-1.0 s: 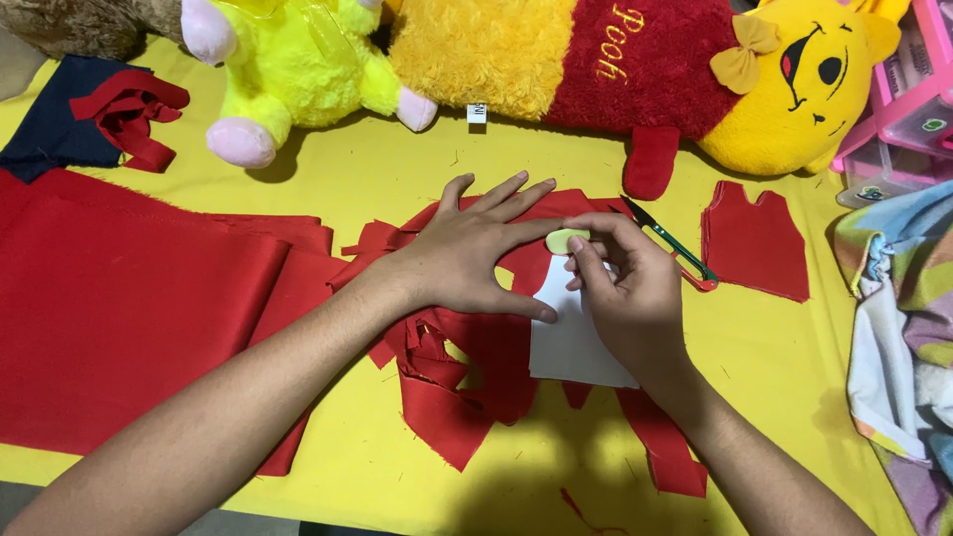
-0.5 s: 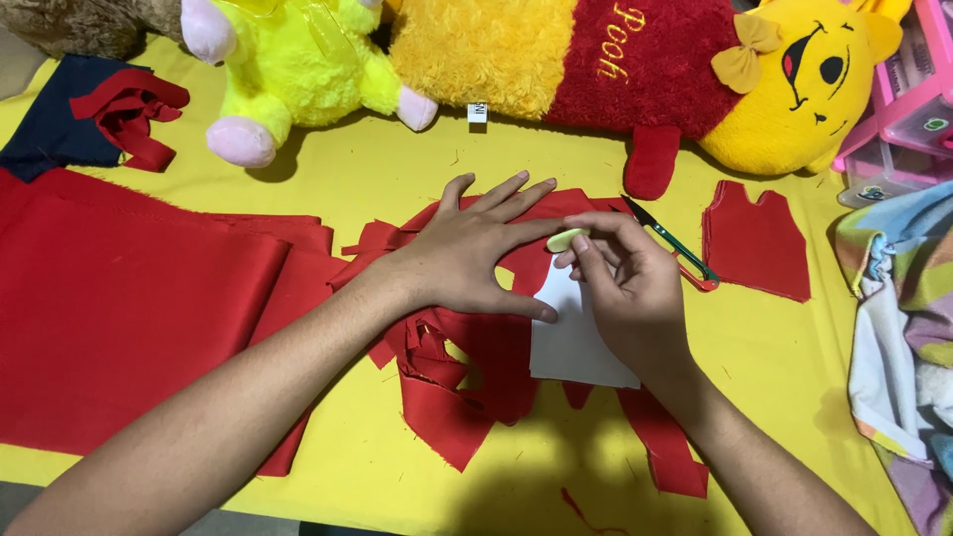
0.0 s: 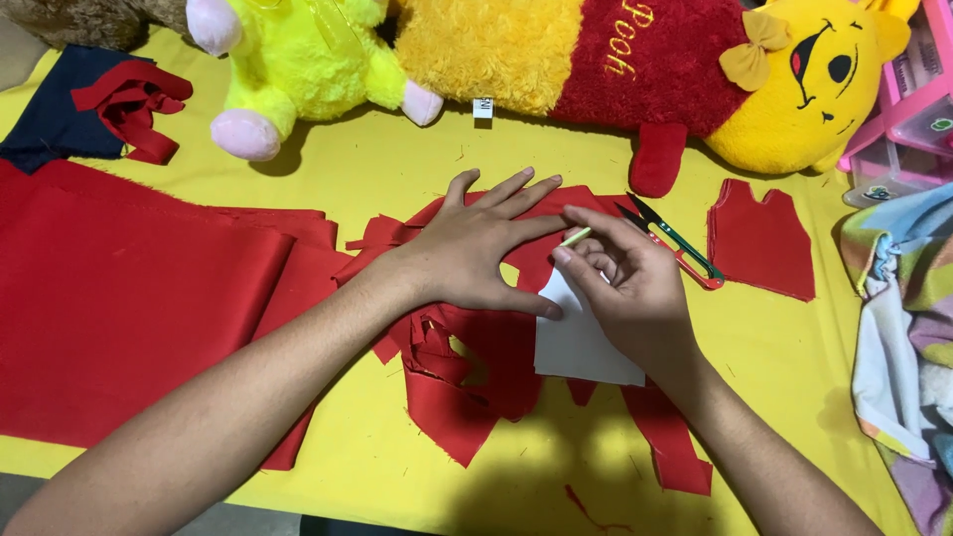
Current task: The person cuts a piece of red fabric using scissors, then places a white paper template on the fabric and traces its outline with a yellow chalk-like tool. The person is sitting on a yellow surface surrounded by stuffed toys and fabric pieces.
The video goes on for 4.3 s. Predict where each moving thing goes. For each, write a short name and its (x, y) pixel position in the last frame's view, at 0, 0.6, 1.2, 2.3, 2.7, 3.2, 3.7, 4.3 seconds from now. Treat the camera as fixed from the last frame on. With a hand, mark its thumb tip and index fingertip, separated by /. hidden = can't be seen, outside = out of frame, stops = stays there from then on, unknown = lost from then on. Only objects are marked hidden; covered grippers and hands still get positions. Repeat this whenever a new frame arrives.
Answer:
yellow tailor's chalk: (576, 237) (575, 241) (628, 212) (603, 227) (637, 209) (640, 219) (628, 254) (627, 254)
left hand: (561, 319)/(574, 226) (561, 321)/(574, 224) (552, 303)/(536, 277) (626, 439)/(621, 341) (629, 435)/(622, 334) (625, 441)/(618, 340) (625, 435)/(616, 341) (621, 431)/(615, 339)
right hand: (560, 256)/(572, 212) (573, 255)/(588, 204) (651, 201)/(643, 192) (609, 215)/(606, 229) (662, 203)/(655, 199) (650, 209)/(655, 221) (626, 253)/(633, 247) (626, 251)/(632, 248)

